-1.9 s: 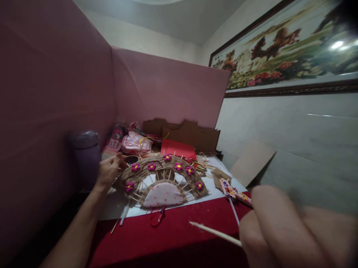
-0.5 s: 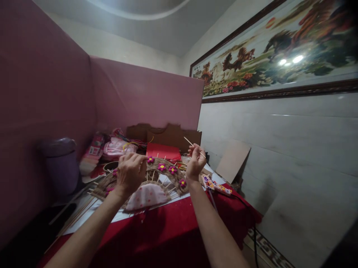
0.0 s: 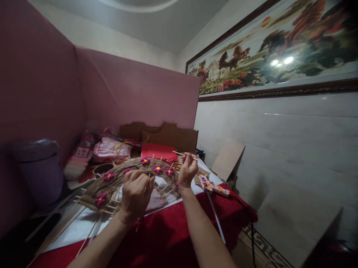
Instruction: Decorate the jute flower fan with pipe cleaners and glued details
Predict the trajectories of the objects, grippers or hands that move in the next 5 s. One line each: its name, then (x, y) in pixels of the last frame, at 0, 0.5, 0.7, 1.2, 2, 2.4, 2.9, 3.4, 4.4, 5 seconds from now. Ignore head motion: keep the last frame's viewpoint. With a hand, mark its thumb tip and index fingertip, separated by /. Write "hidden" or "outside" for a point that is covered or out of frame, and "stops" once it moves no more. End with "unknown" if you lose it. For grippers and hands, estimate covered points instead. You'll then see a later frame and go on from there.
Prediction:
thin wooden stick: (185, 156) (174, 160) (165, 161) (165, 163) (158, 158) (157, 164) (158, 163) (170, 158) (163, 163) (159, 172)
left hand: (153, 179)/(151, 186) (161, 186)/(163, 187) (162, 183)/(162, 188) (160, 179)/(157, 192) (156, 177)/(154, 187) (158, 181)/(159, 188) (157, 178)/(157, 186) (152, 174)/(145, 181) (149, 175)/(142, 181) (147, 174)/(143, 177)
right hand: (190, 155)/(185, 154) (171, 164)/(166, 161) (160, 169)/(158, 167) (163, 170)/(158, 162) (160, 165)/(157, 164) (157, 166)/(155, 176) (157, 167)/(155, 176) (167, 161)/(163, 168) (160, 167)/(159, 176) (148, 179)/(147, 178)

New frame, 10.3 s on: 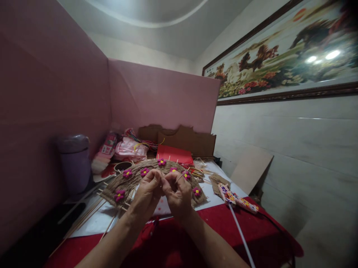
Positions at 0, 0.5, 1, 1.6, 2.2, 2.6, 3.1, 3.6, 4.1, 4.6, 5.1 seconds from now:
thin wooden stick: hidden hidden (167, 186) (179, 189) (191, 176) (191, 165) (188, 166) (157, 178) (125, 167) (125, 160) (181, 186)
left hand: (162, 174)/(161, 179) (162, 172)/(161, 177) (162, 174)/(160, 179) (166, 174)/(165, 179) (166, 174)/(165, 188) outside (174, 189)/(177, 194) (155, 168)/(154, 176) (127, 161)/(127, 168) (133, 160)/(129, 163) (177, 194)/(180, 196)
right hand: (164, 181)/(165, 183) (164, 182)/(163, 177) (162, 185)/(162, 186) (169, 180)/(164, 178) (184, 174)/(175, 170) (184, 169)/(176, 166) (184, 171)/(177, 176) (162, 185)/(161, 191) (155, 194)/(153, 200) (201, 146)/(198, 153) (206, 168)/(202, 169)

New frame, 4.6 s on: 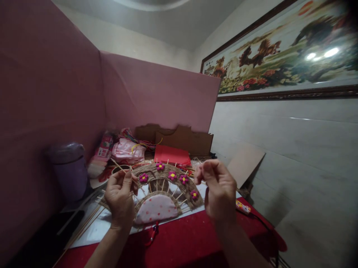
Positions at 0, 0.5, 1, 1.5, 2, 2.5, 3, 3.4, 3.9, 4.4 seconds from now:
thin wooden stick: (124, 172) (181, 194) (192, 218) (194, 218) stops
small red bead: hidden hidden hidden (203, 169) (203, 185) (202, 184) (203, 186) (198, 190) hidden hidden
left hand: (132, 172)/(127, 174) (177, 203)/(179, 205) (183, 220)/(187, 225) unknown
right hand: (203, 162)/(199, 168) (203, 170)/(199, 170) (201, 168)/(199, 168) (204, 166)/(202, 169) (204, 184)/(204, 185) (208, 184)/(207, 184) (205, 187)/(204, 188) (201, 190)/(197, 190) (202, 190)/(195, 187) (196, 198)/(196, 198)

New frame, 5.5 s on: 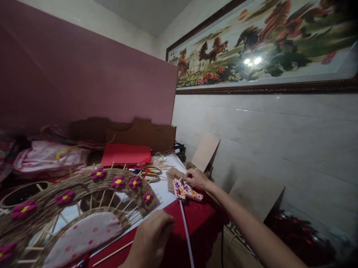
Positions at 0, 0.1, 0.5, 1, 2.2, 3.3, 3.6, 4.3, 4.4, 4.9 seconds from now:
left hand: (172, 222)/(176, 228) (173, 225)/(177, 230) (170, 208)/(174, 206) (169, 200)/(177, 192) (170, 201)/(179, 194) (170, 202)/(179, 195) (169, 202)/(179, 196) (186, 211)/(188, 197) stops
right hand: (187, 178)/(186, 180) (185, 179)/(185, 181) (184, 180)/(184, 183) (183, 177)/(184, 182) (187, 173)/(189, 177) (183, 181)/(184, 183) (184, 172)/(185, 176) (176, 177)/(177, 177) stops

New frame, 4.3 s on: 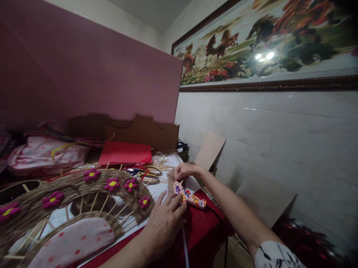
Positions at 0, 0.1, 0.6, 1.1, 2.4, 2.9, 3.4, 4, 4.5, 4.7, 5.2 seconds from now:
small red bead: hidden hidden hidden hidden (179, 170) (179, 170) (178, 169) (155, 162) (143, 165) (141, 167) (141, 170)
left hand: (186, 219)/(189, 204) (186, 220)/(189, 204) (186, 220)/(189, 203) (186, 220)/(188, 203) (185, 220)/(188, 203) (185, 221)/(188, 203) (186, 220)/(188, 203) (171, 193)/(173, 193) (134, 173)/(136, 178) (135, 174)/(136, 179) (138, 176)/(138, 179)
right hand: (177, 179)/(178, 179) (177, 178)/(178, 179) (177, 178)/(178, 179) (177, 178)/(178, 178) (179, 170)/(179, 171) (179, 170)/(179, 172) (178, 169)/(179, 171) (155, 162)/(157, 163) (142, 168)/(146, 168) (140, 169)/(145, 168) (139, 171)/(144, 172)

